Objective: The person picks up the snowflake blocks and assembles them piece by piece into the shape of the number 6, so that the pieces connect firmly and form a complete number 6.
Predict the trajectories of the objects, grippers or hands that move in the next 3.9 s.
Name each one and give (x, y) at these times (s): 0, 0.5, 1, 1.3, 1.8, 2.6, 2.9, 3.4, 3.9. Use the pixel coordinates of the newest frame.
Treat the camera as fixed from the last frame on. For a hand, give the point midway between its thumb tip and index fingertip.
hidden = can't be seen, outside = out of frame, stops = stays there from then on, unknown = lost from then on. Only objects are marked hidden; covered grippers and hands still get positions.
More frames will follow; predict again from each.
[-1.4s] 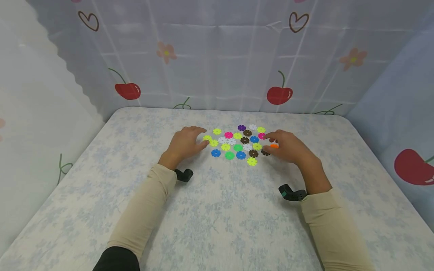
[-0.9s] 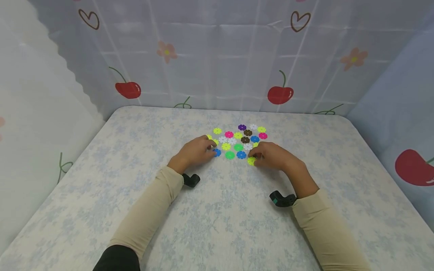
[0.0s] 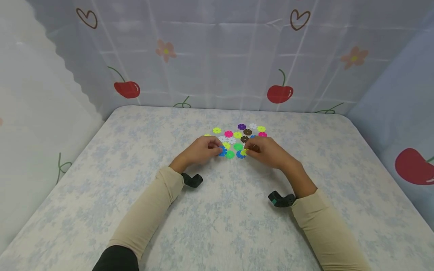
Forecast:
yellow snowflake block: (244, 152) (236, 151) (234, 151) (233, 151) stops
right hand: (247, 154) (241, 153) (239, 155) (238, 155) (237, 155) (243, 153) (244, 158) (243, 159) (244, 150)

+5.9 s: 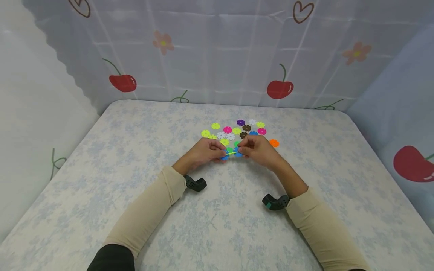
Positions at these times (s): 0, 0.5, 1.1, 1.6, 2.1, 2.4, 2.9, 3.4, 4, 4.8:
blue snowflake block: (224, 157) (226, 162) (224, 167) (224, 167) (224, 167) (224, 166) (224, 165) (221, 168) stops
yellow snowflake block: (231, 154) (232, 156) (230, 161) (229, 160) (229, 160) (229, 159) (229, 158) (226, 161) stops
blue snowflake block: (237, 152) (237, 154) (235, 157) (234, 156) (235, 156) (234, 156) (234, 155) (231, 157) stops
brown snowflake block: hidden hidden hidden (253, 150) (253, 151) (248, 153) (242, 155) (238, 157) stops
right hand: (240, 150) (238, 151) (239, 150) (257, 148) (257, 149) (252, 152) (247, 157) (241, 158) stops

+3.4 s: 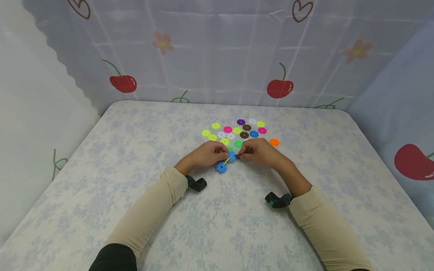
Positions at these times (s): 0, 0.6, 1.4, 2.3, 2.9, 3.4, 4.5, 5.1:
brown snowflake block: hidden (269, 146) (269, 146) (259, 149) (242, 154) (239, 155) (238, 155) (234, 153)
right hand: (242, 157) (240, 158) (239, 156) (263, 148) (247, 153) (244, 154) (243, 155) (251, 145)

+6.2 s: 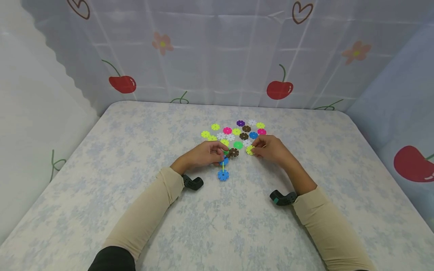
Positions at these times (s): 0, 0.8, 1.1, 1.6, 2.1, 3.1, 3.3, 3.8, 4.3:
blue snowflake block: (224, 162) (222, 162) (221, 163) (220, 165) (219, 165) (218, 167) stops
brown snowflake block: (233, 153) (231, 153) (231, 154) (229, 155) (228, 155) (226, 156) stops
yellow snowflake block: (250, 151) (239, 154) (238, 154) (235, 154) (235, 154) (233, 154) stops
green snowflake block: (238, 145) (238, 145) (238, 145) (238, 145) (238, 145) (245, 154) (243, 157) (242, 155) (239, 156)
right hand: (254, 149) (244, 155) (242, 155) (239, 156) (240, 154) (249, 153) (248, 153) (246, 153) (244, 154)

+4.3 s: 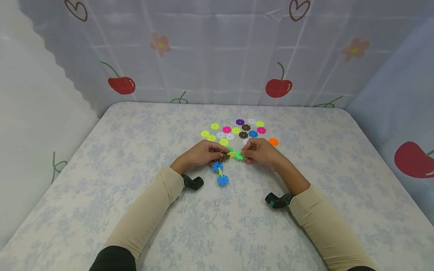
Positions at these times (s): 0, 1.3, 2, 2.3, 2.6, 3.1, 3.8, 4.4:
brown snowflake block: (224, 158) (219, 158) (216, 158) (216, 158) (217, 158) (216, 159) stops
yellow snowflake block: (231, 154) (225, 155) stops
green snowflake block: (239, 155) (231, 155) stops
green snowflake block: (230, 150) (230, 150) (239, 153) (241, 156) (240, 154) (236, 153) stops
left hand: (228, 154) (222, 156) (219, 155) (220, 154) (222, 152) (224, 152) stops

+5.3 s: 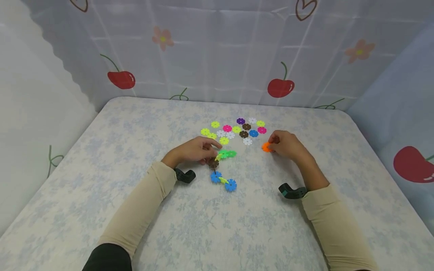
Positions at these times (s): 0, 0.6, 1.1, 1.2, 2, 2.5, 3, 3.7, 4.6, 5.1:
blue snowflake block: (231, 185) (231, 185) (230, 188) (232, 189) (242, 187) (242, 187) (241, 186) (243, 186) (246, 185) (246, 186)
yellow snowflake block: (223, 181) (223, 181) (224, 183) (226, 183) (233, 184) (233, 184) (233, 183) (235, 185) (238, 185) (238, 185)
blue snowflake block: (216, 178) (216, 178) (216, 179) (218, 180) (225, 181) (225, 183) (225, 183) (227, 185) (229, 186) (230, 186)
brown snowflake block: (215, 171) (215, 171) (216, 173) (217, 172) (222, 174) (220, 176) (220, 176) (221, 179) stops
brown snowflake block: (214, 163) (214, 164) (215, 166) (216, 165) (219, 168) (217, 170) (216, 170) (217, 173) stops
yellow snowflake block: (218, 157) (219, 158) (220, 159) (220, 159) (222, 161) (219, 163) (219, 162) (219, 164) stops
orange snowflake block: (267, 148) (242, 154) (239, 155) (239, 155) (239, 153) (234, 153) stops
white snowflake block: (248, 141) (248, 141) (248, 141) (248, 141) (250, 145) (252, 147) (246, 153) (241, 153) stops
right hand: (270, 146) (246, 153) (243, 154) (243, 154) (245, 146) (255, 147) (251, 152) (247, 153) stops

